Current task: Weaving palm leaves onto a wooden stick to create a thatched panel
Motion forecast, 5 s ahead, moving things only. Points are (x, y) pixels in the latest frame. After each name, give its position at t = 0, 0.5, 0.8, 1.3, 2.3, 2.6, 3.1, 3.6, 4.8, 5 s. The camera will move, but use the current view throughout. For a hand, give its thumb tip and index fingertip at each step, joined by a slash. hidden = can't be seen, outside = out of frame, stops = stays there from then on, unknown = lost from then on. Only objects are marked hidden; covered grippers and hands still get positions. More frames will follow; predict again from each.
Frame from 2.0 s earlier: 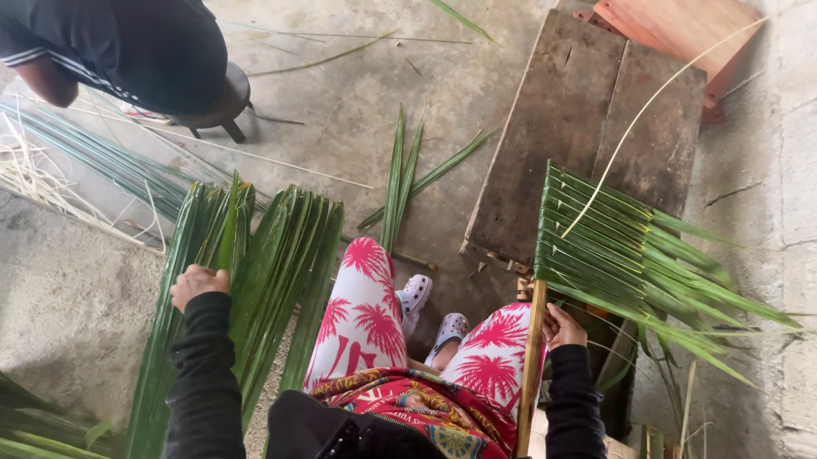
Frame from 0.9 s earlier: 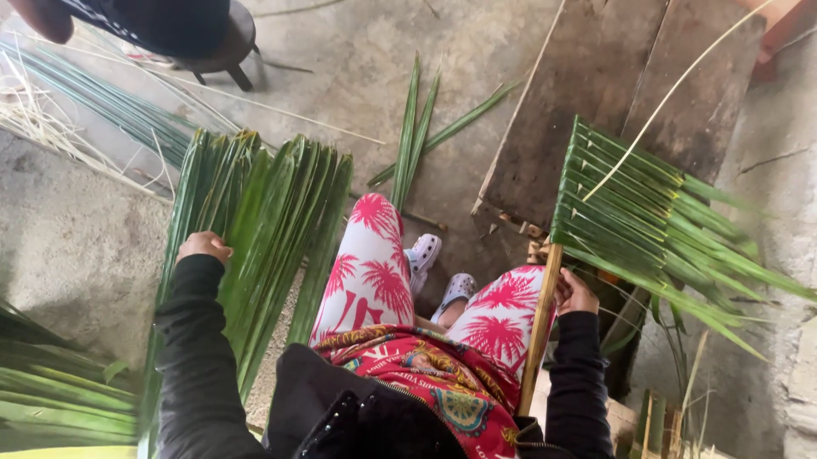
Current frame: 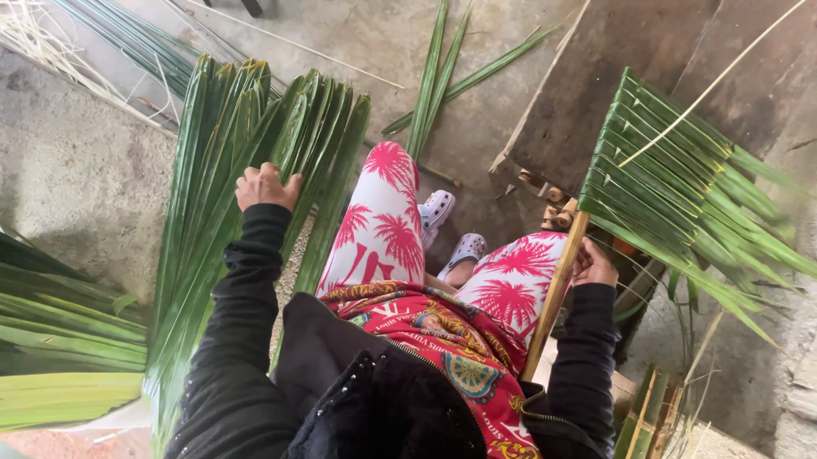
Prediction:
long green palm leaf: hidden hidden hidden hidden hidden hidden (292, 165) (286, 133) (362, 228) (366, 228)
left hand: (298, 179)/(275, 174) (253, 159)/(249, 163) (242, 164)/(240, 166) (308, 181)/(287, 173) (263, 167)/(254, 157) (328, 195)/(300, 188) (294, 180)/(287, 187) (272, 124)/(274, 121) (190, 177)/(180, 175) (195, 175)/(178, 177)
right hand: (588, 238)/(587, 238) (588, 237)/(587, 237) (588, 237)/(587, 237) (588, 236)/(587, 237) (586, 236)/(585, 237) (586, 235)/(586, 236) (604, 245)/(594, 246) (490, 222)/(479, 212) (386, 189)/(386, 184) (389, 193)/(390, 184)

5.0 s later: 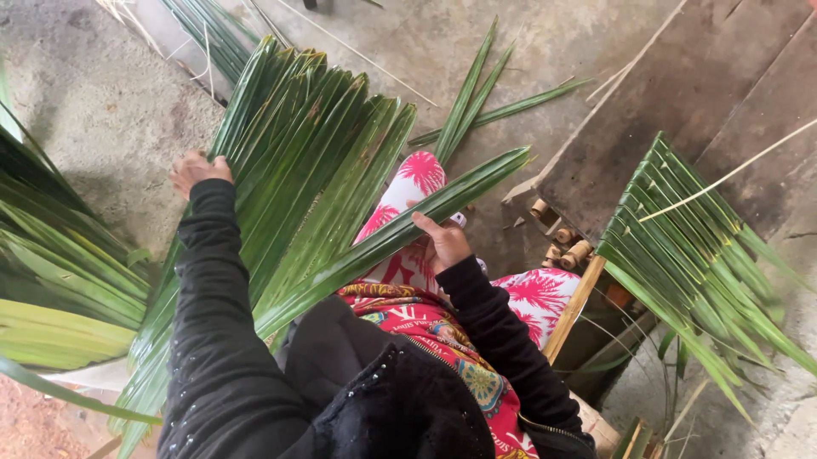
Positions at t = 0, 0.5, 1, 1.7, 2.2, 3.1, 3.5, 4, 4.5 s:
long green palm leaf: (387, 241) (388, 239) (406, 227) (468, 205) (491, 203) (487, 202) (503, 198) (761, 234) (508, 192)
long green palm leaf: (227, 134) (223, 132) (213, 92) (473, 142) (493, 174) (486, 181) (500, 179) (755, 194) (516, 170)
left hand: (221, 155)/(204, 154) (223, 156)/(202, 158) (197, 106)/(204, 121) (461, 160)/(464, 138) (474, 193)/(485, 168) (475, 199)/(482, 171) (483, 201)/(489, 164) (537, 276)/(544, 200) (522, 252)/(529, 188)
right hand: (416, 211)/(417, 202) (412, 214)/(415, 208) (422, 212)/(415, 199) (509, 173)/(510, 155) (510, 185)/(510, 181) (507, 185)/(508, 185) (522, 178)/(529, 176) outside (578, 216)/(584, 225)

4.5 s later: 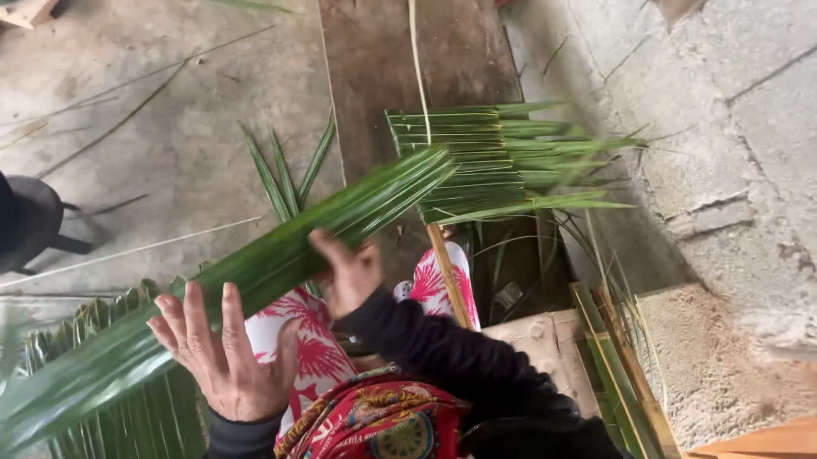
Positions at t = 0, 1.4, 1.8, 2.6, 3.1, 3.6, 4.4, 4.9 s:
palm thatch panel on wooden stick: (472, 163) (472, 163) (485, 144) (479, 133) (479, 133) (479, 133) (479, 133) (460, 129)
long green palm leaf: (262, 278) (327, 291) (328, 259) (339, 241) (320, 240) (319, 242) (318, 244) (316, 261)
long green palm leaf: (255, 258) (324, 280) (325, 247) (338, 231) (319, 230) (318, 233) (316, 235) (314, 255)
left hand: (293, 314)/(228, 285) (399, 288)/(394, 264) (424, 269)/(422, 237) (417, 245)/(415, 215) (408, 234)/(412, 204) (406, 238)/(417, 207) (395, 218)/(392, 220) (417, 207)/(399, 218)
right hand: (322, 243)/(342, 238) (484, 249)/(479, 252) (489, 226)/(489, 236) (454, 208)/(460, 220) (447, 201)/(451, 209) (444, 199)/(446, 212) (422, 203)/(436, 217) (420, 207)/(432, 215)

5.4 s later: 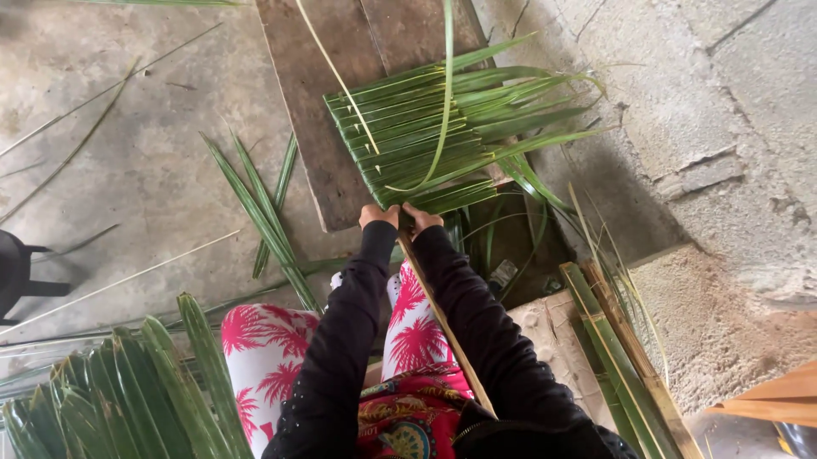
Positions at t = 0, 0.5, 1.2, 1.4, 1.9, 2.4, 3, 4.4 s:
palm thatch panel on wooden stick: (419, 134) (438, 142) (406, 142) (403, 141) (399, 135) (392, 138) (384, 142) (393, 147)
long green palm leaf: (447, 200) (461, 198) (444, 199) (437, 198) (448, 181) (440, 207) (432, 203) (432, 199)
long green palm leaf: (444, 193) (459, 189) (440, 189) (433, 188) (443, 172) (437, 198) (428, 193) (428, 190)
left hand: (396, 206)/(384, 214) (394, 199)/(383, 207) (397, 196)/(379, 203) (394, 197)/(375, 204) (392, 203)/(385, 206) (389, 200)/(383, 204) (369, 201)/(377, 207) (377, 191)/(374, 205)
right hand: (398, 201)/(415, 212) (418, 201)/(427, 228) (452, 170)/(446, 185) (451, 169)/(452, 187) (435, 165)/(452, 166) (456, 186)/(458, 200) (457, 174)/(473, 198) (445, 166)/(460, 185)

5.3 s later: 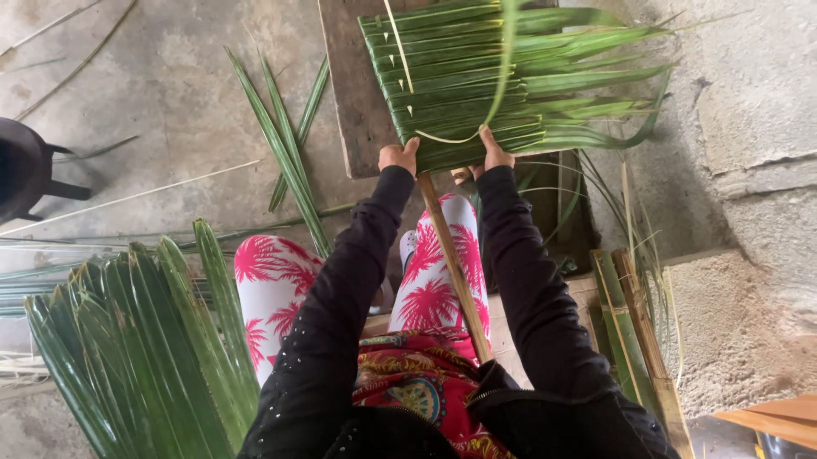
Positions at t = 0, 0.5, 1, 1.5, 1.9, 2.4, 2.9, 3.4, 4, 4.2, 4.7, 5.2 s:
palm thatch panel on wooden stick: (457, 84) (462, 89) (468, 95) (475, 105) (477, 109) (473, 106) (465, 108) (461, 105) (461, 108) (458, 102) (452, 95) (447, 95)
long green palm leaf: (466, 153) (481, 151) (488, 157) (497, 168) (496, 173) (493, 171) (485, 170) (486, 172) (482, 173) (479, 168) (475, 159) (472, 158)
long green palm leaf: (463, 143) (479, 142) (486, 147) (494, 158) (493, 163) (491, 161) (482, 160) (483, 162) (480, 163) (477, 158) (472, 150) (469, 149)
thin pale stitching strip: (400, 46) (400, 46) (400, 46) (400, 46) (400, 46) (400, 46) (400, 46) (400, 46) outside (369, 22) (373, 92) (356, 98)
left hand: (413, 139)/(409, 159) (414, 140)/(406, 155) (361, 160)/(345, 174) (373, 178)/(374, 196) (363, 190)/(369, 200) (318, 203)/(339, 211) (344, 188)/(350, 197) (395, 116)/(391, 108) (403, 89)/(401, 89) (398, 105)/(395, 103) (409, 135)/(407, 136) (405, 140)/(399, 142)
right hand: (483, 120)/(495, 137) (415, 131)/(425, 140) (421, 139)/(435, 151) (433, 153)/(451, 169) (434, 157)/(452, 174) (428, 156)/(441, 172) (420, 156)/(433, 169) (424, 153)/(437, 167) (421, 159)/(434, 176) (426, 154)/(440, 170) (418, 143)/(430, 159) (416, 142)/(430, 162)

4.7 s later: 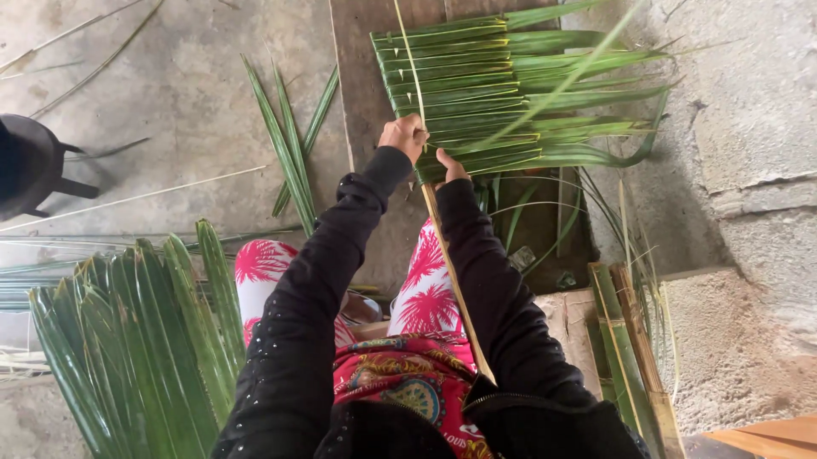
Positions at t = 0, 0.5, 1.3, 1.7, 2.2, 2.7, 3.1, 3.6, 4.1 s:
thin pale stitching strip: (414, 70) (400, 70) (434, 101) (443, 61) (451, 66) (445, 77) (445, 61) (455, 66) (446, 59)
left hand: (424, 135)/(422, 135) (420, 138)/(414, 140) (423, 149)/(419, 148) (425, 144)/(420, 143) (425, 192)/(418, 189) (407, 161)/(402, 154) (427, 174)/(427, 165) (425, 176)/(426, 170) (422, 174)/(424, 178)
right hand: (431, 144)/(441, 161) (429, 143)/(441, 164) (429, 153)/(436, 162) (438, 177)/(441, 148) (440, 131)/(451, 145) (439, 126)/(452, 139) (435, 131)/(449, 146) (436, 132)/(446, 141) (438, 141)/(445, 151)

